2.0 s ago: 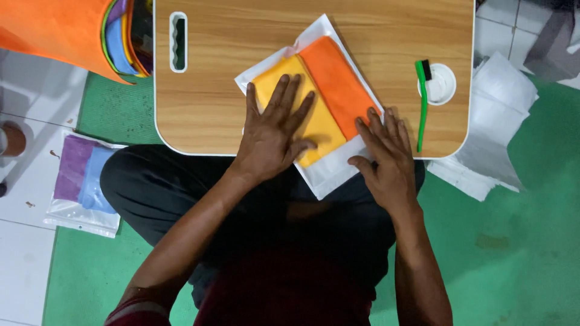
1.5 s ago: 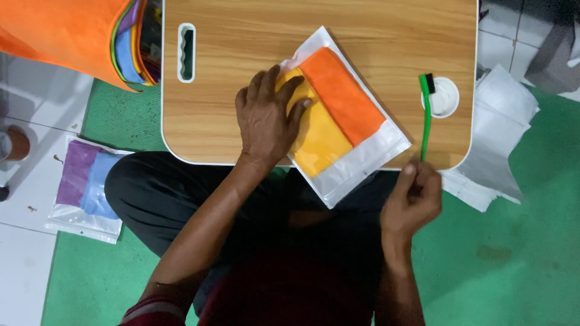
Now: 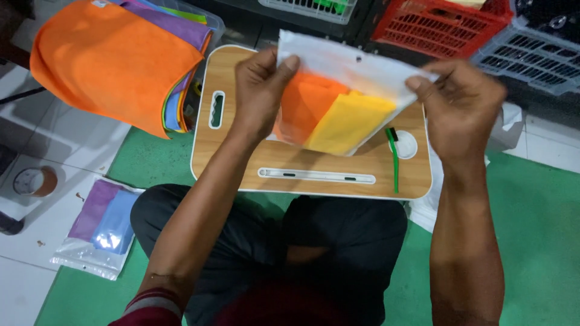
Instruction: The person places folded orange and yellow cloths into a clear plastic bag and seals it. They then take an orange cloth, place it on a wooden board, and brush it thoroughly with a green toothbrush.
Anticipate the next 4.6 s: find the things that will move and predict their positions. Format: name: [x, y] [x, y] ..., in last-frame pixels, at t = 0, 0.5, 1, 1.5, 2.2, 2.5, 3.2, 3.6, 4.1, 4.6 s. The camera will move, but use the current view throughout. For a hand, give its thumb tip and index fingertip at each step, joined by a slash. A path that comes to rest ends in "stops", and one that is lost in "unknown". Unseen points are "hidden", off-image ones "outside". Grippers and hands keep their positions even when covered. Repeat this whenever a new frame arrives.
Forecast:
clear plastic bag with orange and yellow cloths: [337, 101] [320, 75] [318, 88] [314, 98] [313, 93] [314, 96] [322, 100] [322, 100] [317, 99] [340, 121]
left hand: [297, 59]/[303, 59] [273, 44]/[251, 77] [270, 49]/[263, 71] [266, 55]/[272, 68] [266, 53]/[269, 66] [268, 57]/[270, 72] [279, 61]/[281, 76] [281, 62]/[283, 77] [269, 58]/[275, 72] [368, 99]/[362, 64]
right hand: [407, 77]/[420, 71] [392, 61]/[396, 64] [392, 63]/[397, 59] [384, 83]/[396, 70] [378, 84]/[386, 80] [376, 87]/[381, 79] [380, 87]/[384, 87] stops

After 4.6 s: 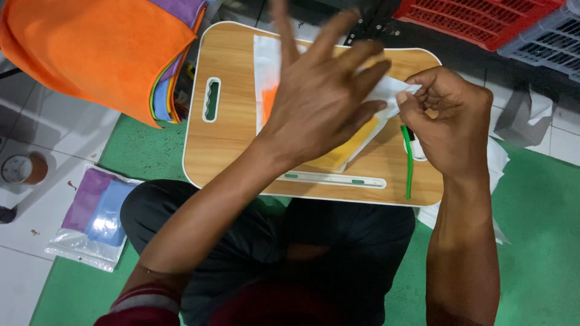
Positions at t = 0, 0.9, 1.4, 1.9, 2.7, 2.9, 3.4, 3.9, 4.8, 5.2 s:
clear plastic bag with orange and yellow cloths: [349, 127] [311, 131] [320, 139] [326, 131] [329, 128] [328, 124] [338, 122] [340, 124] [349, 129] [353, 129]
left hand: [386, 106]/[381, 64] [334, 106]/[338, 97] [281, 101]/[294, 93] [303, 92]/[318, 82] [290, 81]/[284, 79] [286, 63]/[278, 66] [304, 68]/[297, 72] [308, 71]/[295, 82] [321, 77]/[313, 82] [324, 83]/[322, 75]
right hand: [399, 92]/[406, 88] [381, 118]/[389, 116] [394, 120]/[403, 117] [406, 112]/[415, 109] [408, 109]/[418, 107] [406, 107]/[414, 104] [400, 110]/[404, 84] [389, 108]/[393, 96] [371, 96]/[379, 100] [360, 90]/[364, 90]

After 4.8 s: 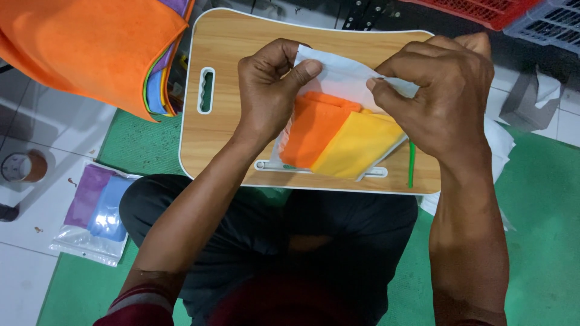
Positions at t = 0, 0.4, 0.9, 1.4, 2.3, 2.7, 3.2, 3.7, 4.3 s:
clear plastic bag with orange and yellow cloths: [350, 116] [354, 115] [356, 118] [358, 120] [332, 104] [331, 96] [333, 94] [339, 96] [345, 96]
left hand: [319, 61]/[310, 66] [322, 67]/[320, 59] [315, 63]/[315, 66] [323, 67]/[321, 66] [282, 51]/[278, 61] [275, 44]/[269, 60] [274, 42]/[280, 41] [282, 43]/[285, 42] [290, 48]/[291, 52]
right hand: [372, 81]/[381, 84] [360, 74]/[364, 74] [352, 74]/[358, 73] [345, 74]/[353, 69] [387, 67]/[402, 74] [412, 58]/[414, 66] [425, 63]/[424, 70] [434, 67]/[432, 74] [431, 59]/[434, 57]

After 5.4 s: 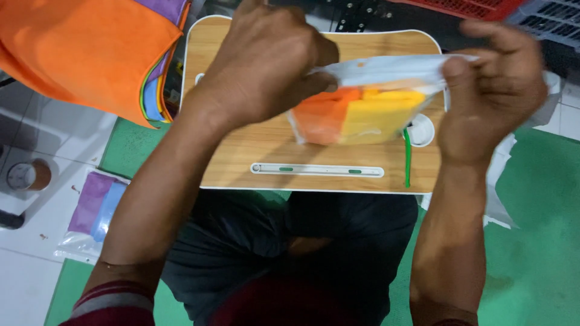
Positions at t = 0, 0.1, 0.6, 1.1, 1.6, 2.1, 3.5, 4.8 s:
clear plastic bag with orange and yellow cloths: [353, 100] [348, 104] [361, 81] [333, 114] [326, 122] [323, 122] [330, 127] [132, 183]
left hand: [326, 83]/[307, 74] [318, 87]/[295, 85] [322, 124]/[320, 70] [309, 119]/[306, 115] [340, 126]/[324, 90] [328, 116]/[324, 85] [283, 107]/[277, 105] [83, 225]/[80, 227]
right hand: [446, 51]/[477, 28] [436, 61]/[467, 34] [461, 46]/[484, 20] [317, 129]/[358, 90] [323, 132]/[335, 103] [328, 126]/[336, 94] [342, 177]/[349, 159] [143, 149]/[158, 136]

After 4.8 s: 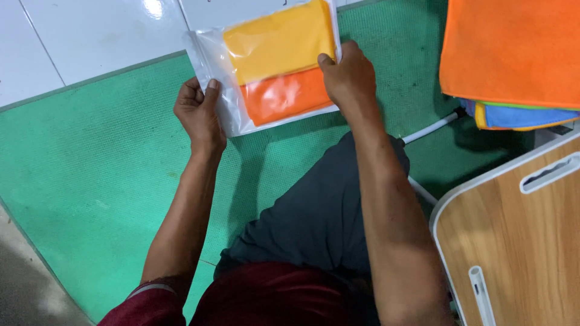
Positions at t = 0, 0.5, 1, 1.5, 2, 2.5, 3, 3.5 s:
clear plastic bag with orange and yellow cloths: [267, 71] [248, 76] [216, 88] [215, 88] [217, 86] [214, 82] stops
orange square cloth: [517, 47] [517, 47] [517, 47] [517, 47] [517, 47] [517, 47] [517, 47] outside
left hand: [214, 82]/[209, 80] [202, 95]/[197, 91] [176, 109]/[173, 107] [172, 109]/[171, 108] [180, 118]/[177, 117] [248, 98]/[249, 89] [453, 26]/[461, 11] outside
right hand: [321, 57]/[337, 53] [295, 63]/[308, 59] [253, 62]/[261, 49] [253, 55]/[262, 47] [262, 46]/[260, 24] [362, 159]/[360, 150] outside outside

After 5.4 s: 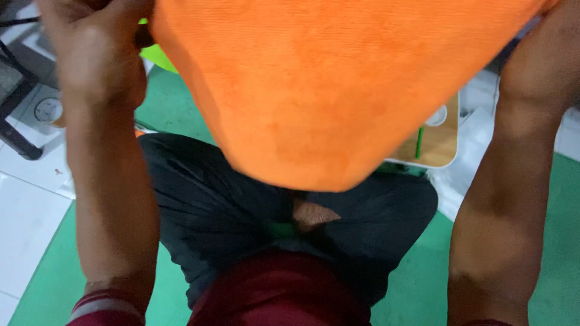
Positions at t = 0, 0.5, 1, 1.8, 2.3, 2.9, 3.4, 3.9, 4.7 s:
orange square cloth: [317, 72] [329, 83] [325, 80] stops
green toothbrush: [420, 140] [420, 140] [420, 140] [354, 66] [286, 43] [401, 56] [391, 62] [293, 40] [299, 50]
left hand: [155, 2]/[116, 9] [262, 28]/[256, 35] [260, 31]/[259, 8] [285, 50]/[270, 25] [283, 50]/[270, 22] [284, 48]/[272, 22] [284, 47]/[272, 22] [283, 51]/[268, 22] [291, 58]/[269, 20]
right hand: outside/[540, 0] [424, 29]/[419, 30] [440, 47]/[443, 48] [358, 81]/[357, 80] [293, 47]/[295, 61] [406, 76]/[398, 73] [401, 74]/[396, 77] [300, 49]/[302, 55] [305, 58]/[309, 61]

